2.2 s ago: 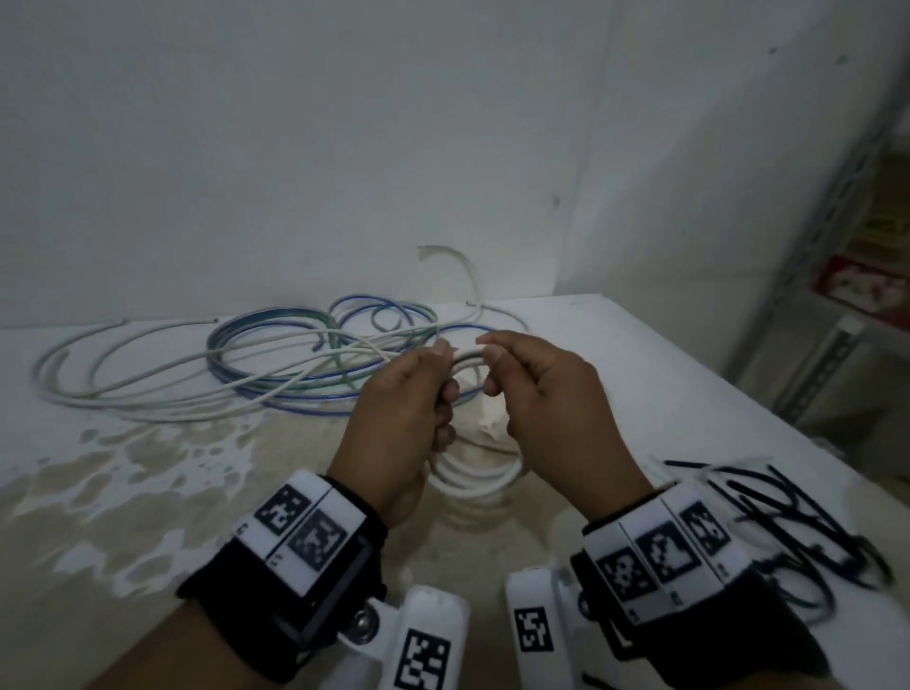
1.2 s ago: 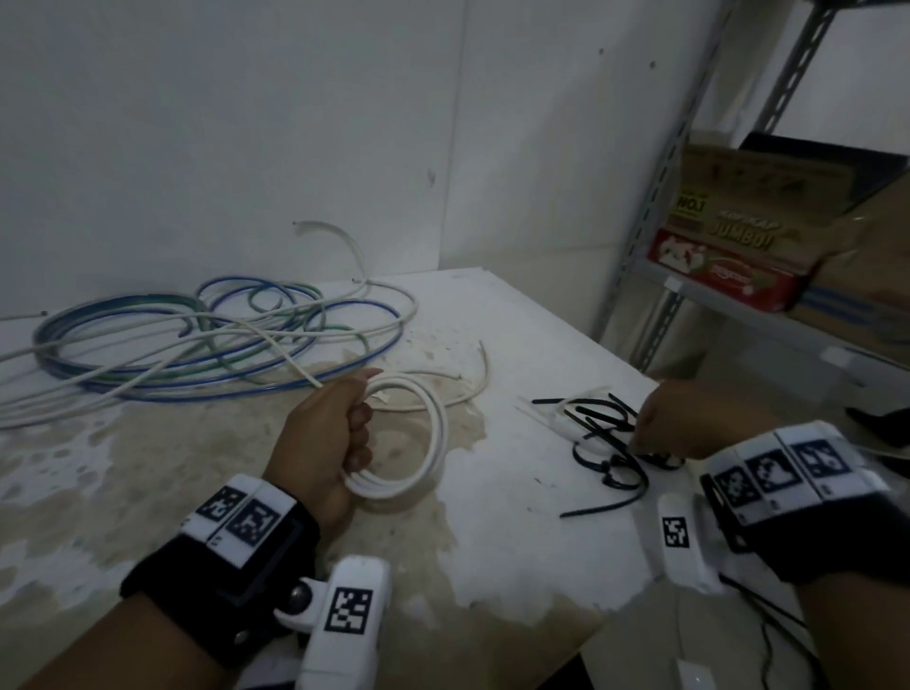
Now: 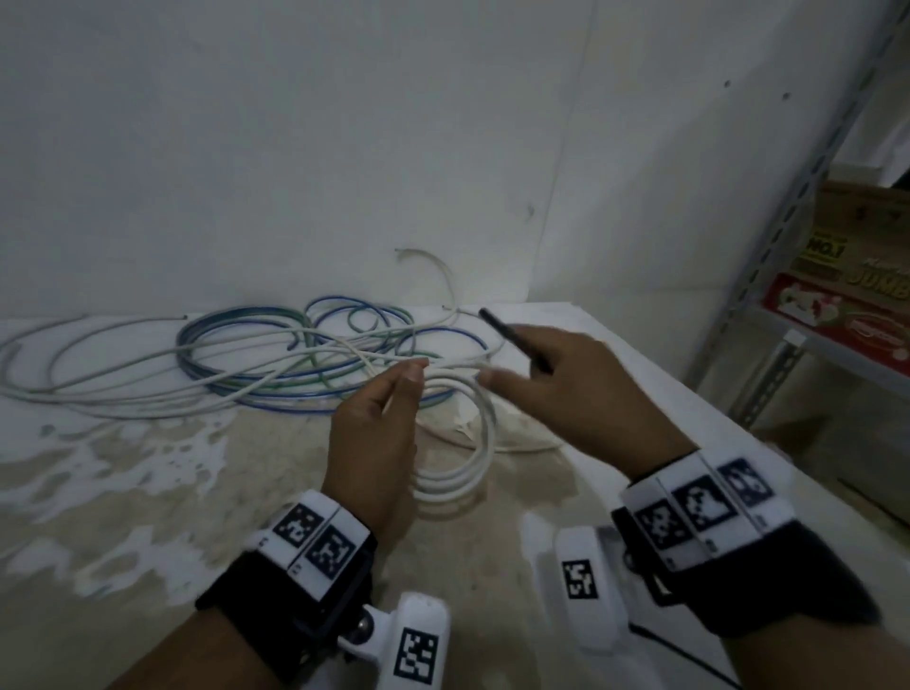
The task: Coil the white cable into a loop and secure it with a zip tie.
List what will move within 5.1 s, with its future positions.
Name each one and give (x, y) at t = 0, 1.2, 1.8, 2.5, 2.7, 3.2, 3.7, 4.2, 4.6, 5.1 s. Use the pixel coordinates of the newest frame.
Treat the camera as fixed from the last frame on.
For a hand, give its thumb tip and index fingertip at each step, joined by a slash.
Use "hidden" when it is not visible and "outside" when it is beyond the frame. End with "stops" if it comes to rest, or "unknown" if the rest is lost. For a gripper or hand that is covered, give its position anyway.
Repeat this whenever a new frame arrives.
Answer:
white cable coil: (449, 435) (396, 402) (385, 410) (366, 422) (360, 422) (371, 426) (381, 436) (384, 437) (386, 436) (398, 437)
black zip tie: (515, 340) (444, 339) (406, 396) (367, 348) (352, 349) (386, 361) (398, 372) (400, 373) (402, 377) (414, 375)
left hand: (414, 365)/(429, 354) (341, 351)/(348, 359) (345, 347)/(356, 358) (338, 346)/(345, 346) (335, 344)/(349, 350) (356, 355)/(365, 336) (379, 362)/(396, 353) (381, 365)/(399, 357) (386, 366)/(407, 368) (396, 369)/(414, 358)
right hand: (475, 369)/(484, 337) (453, 339)/(447, 356) (395, 377)/(382, 386) (361, 365)/(349, 381) (347, 358)/(344, 392) (390, 363)/(387, 337) (405, 348)/(399, 334) (407, 350)/(397, 341) (408, 357)/(399, 347) (412, 356)/(407, 350)

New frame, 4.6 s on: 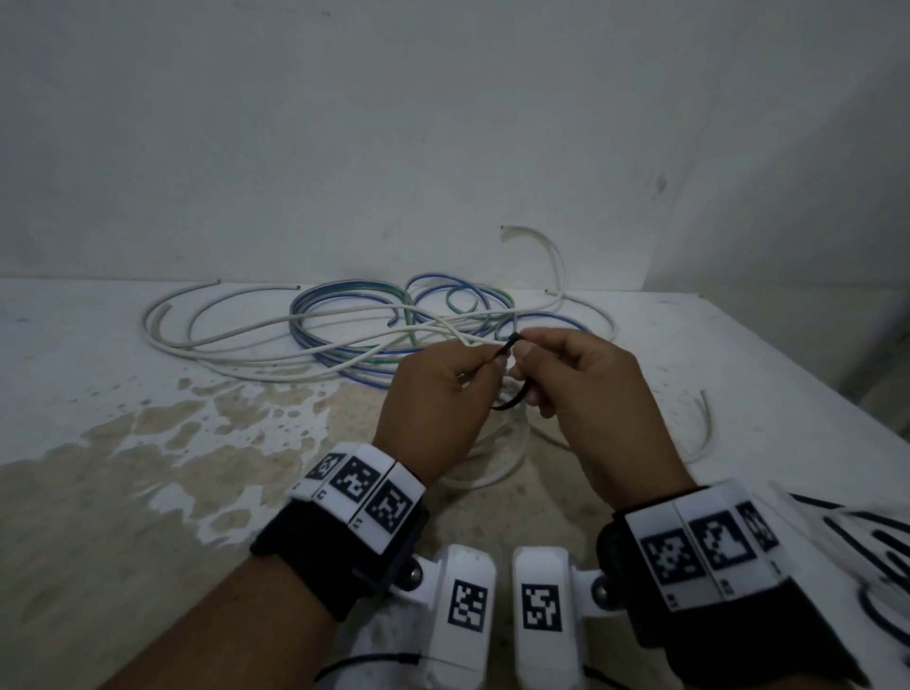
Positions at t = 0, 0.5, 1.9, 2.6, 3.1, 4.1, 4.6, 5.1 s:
white cable coil: (493, 431) (506, 433) (517, 443) (512, 449) (516, 452) (528, 430) (525, 439) (514, 450)
black zip tie: (515, 367) (529, 366) (534, 361) (531, 364) (533, 346) (542, 352) (544, 349) (537, 348)
left hand: (500, 353)/(520, 357) (510, 358)/(529, 347) (511, 370)/(518, 363) (508, 359)/(529, 361) (534, 357)/(528, 345) (504, 350)/(516, 371) (508, 365)/(514, 376) (530, 382)/(524, 384)
right hand: (523, 345)/(513, 333) (529, 345)/(524, 337) (535, 331)/(531, 358) (521, 344)/(518, 371) (530, 338)/(531, 377) (543, 348)/(529, 350) (536, 351)/(523, 354) (536, 352)/(519, 353)

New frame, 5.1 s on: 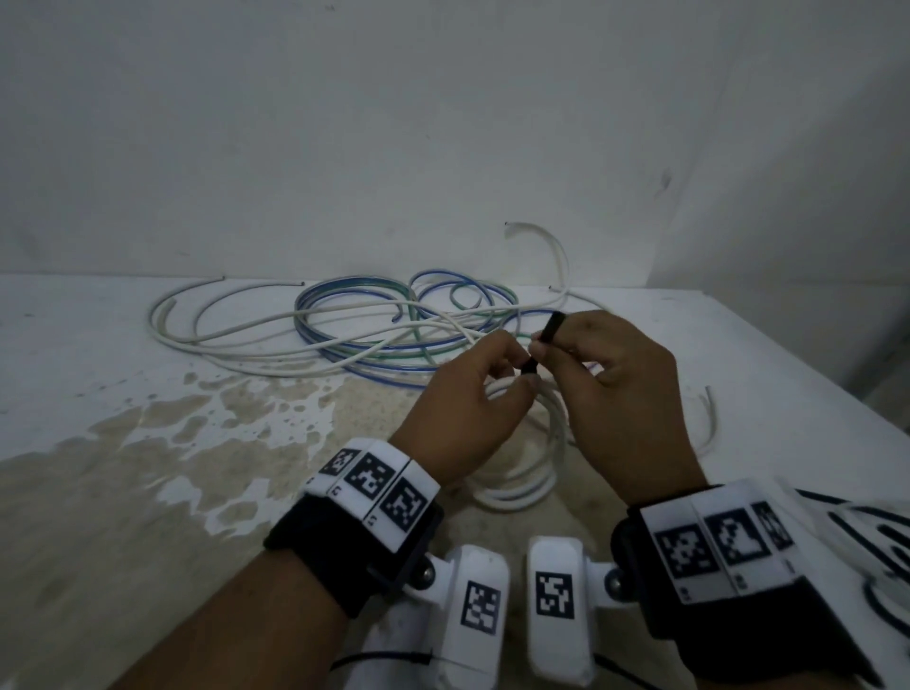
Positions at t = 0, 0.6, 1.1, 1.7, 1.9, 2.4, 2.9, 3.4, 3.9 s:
white cable coil: (520, 442) (527, 425) (523, 428) (500, 409) (509, 382) (241, 396) outside outside outside
black zip tie: (543, 341) (550, 339) (547, 332) (515, 349) (539, 322) (314, 331) outside outside outside
left hand: (536, 376)/(530, 377) (511, 354)/(515, 371) (523, 358)/(521, 375) (485, 340)/(492, 356) (476, 379)/(489, 380) (145, 338)/(174, 337) outside outside outside
right hand: (542, 346)/(526, 346) (543, 339)/(534, 346) (534, 345)/(524, 343) (522, 363)/(505, 370) (542, 341)/(525, 346) (280, 362)/(259, 348) outside outside outside

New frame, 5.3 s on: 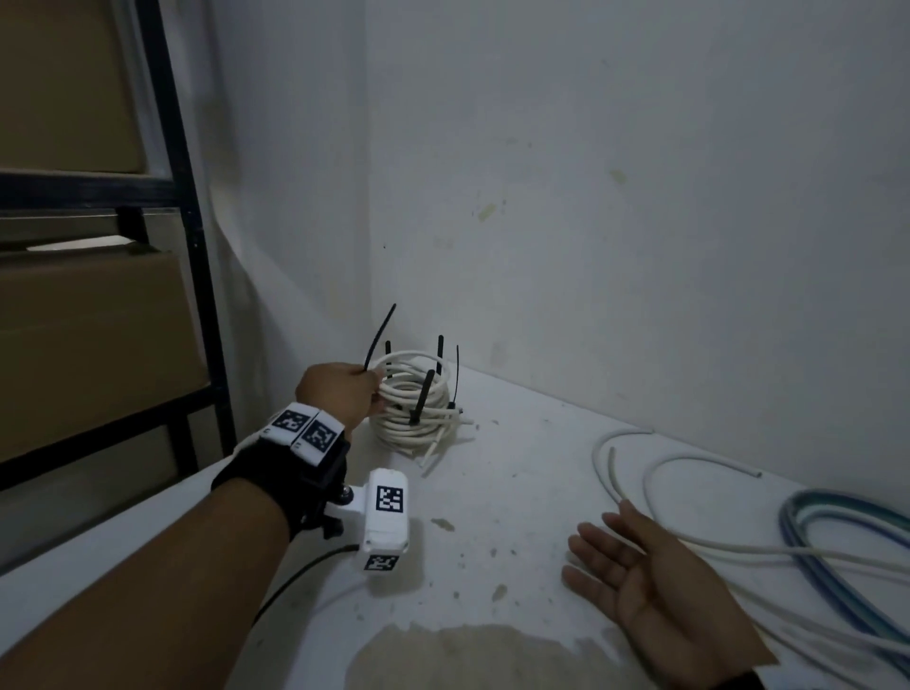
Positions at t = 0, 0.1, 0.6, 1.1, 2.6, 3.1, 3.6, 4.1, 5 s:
black zip tie: (378, 339) (380, 339) (374, 347) (375, 351) hidden hidden hidden (500, 440) hidden
second white cable: (803, 552) (803, 552) (803, 552) (803, 552) outside (739, 383) (661, 497) (695, 544) (886, 568)
left hand: (382, 372)/(387, 382) (381, 370)/(380, 394) (375, 373)/(377, 394) (381, 380)/(378, 399) outside outside outside outside outside
right hand: (607, 504)/(593, 522) (607, 505)/(593, 521) (604, 504)/(590, 522) (607, 506)/(594, 522) outside outside outside unknown

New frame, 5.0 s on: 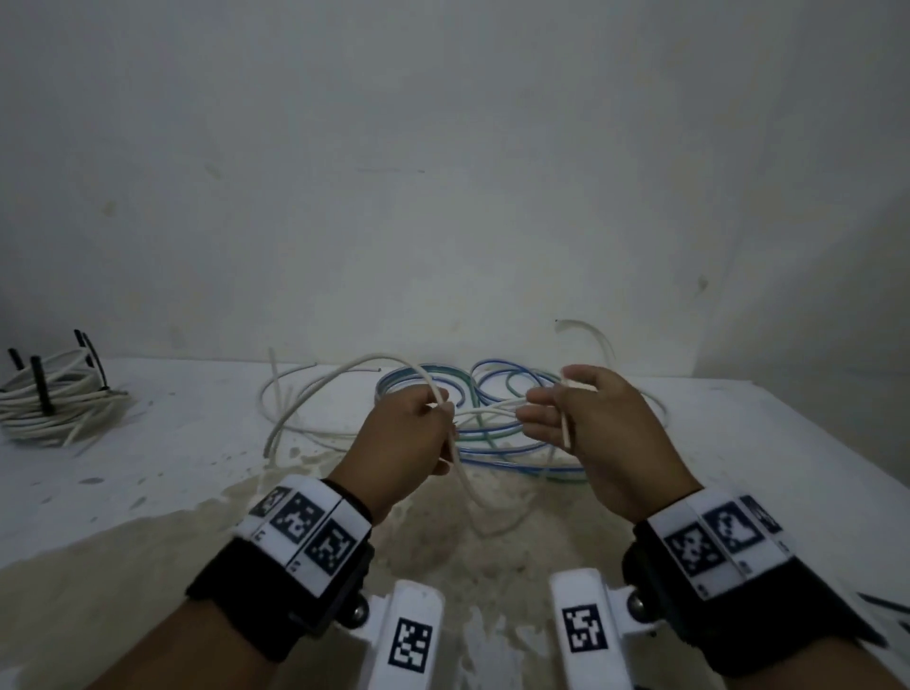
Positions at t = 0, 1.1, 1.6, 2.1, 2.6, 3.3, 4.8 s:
second white cable: (441, 398) (456, 405) (455, 398) (455, 401) (482, 402) (723, 302) (504, 425)
left hand: (446, 402)/(459, 411) (477, 414)/(479, 417) (473, 399)/(473, 409) (457, 379)/(451, 404) (463, 356)/(433, 391) (479, 397)/(494, 388) (497, 348)/(493, 369)
right hand: (553, 384)/(556, 377) (477, 446)/(462, 458) (486, 439)/(452, 445) (488, 430)/(458, 453) (511, 428)/(493, 457) (907, 261)/(881, 252) (529, 363)/(495, 387)

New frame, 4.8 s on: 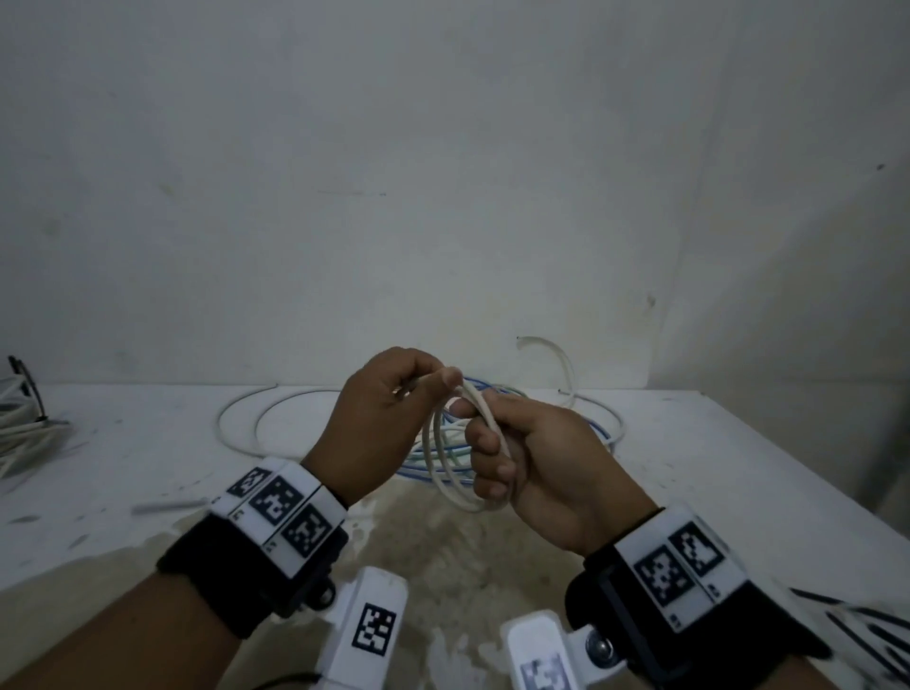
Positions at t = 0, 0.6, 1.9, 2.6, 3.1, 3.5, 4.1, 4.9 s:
second white cable: (464, 444) (474, 445) (377, 451) (412, 509) (429, 488) (467, 489) (586, 531) (631, 591)
left hand: (453, 370)/(449, 391) (457, 371)/(471, 419) (361, 376)/(374, 416) (399, 388)/(431, 477) (412, 417)/(436, 451) (434, 425)/(471, 445) (564, 429)/(579, 484) (589, 507)/(584, 536)
right hand: (483, 384)/(451, 409) (487, 377)/(487, 401) (515, 412)/(525, 396) (438, 433)/(432, 436) (459, 432)/(431, 437) (495, 437)/(466, 436) (598, 465)/(568, 464) (866, 633)/(867, 644)

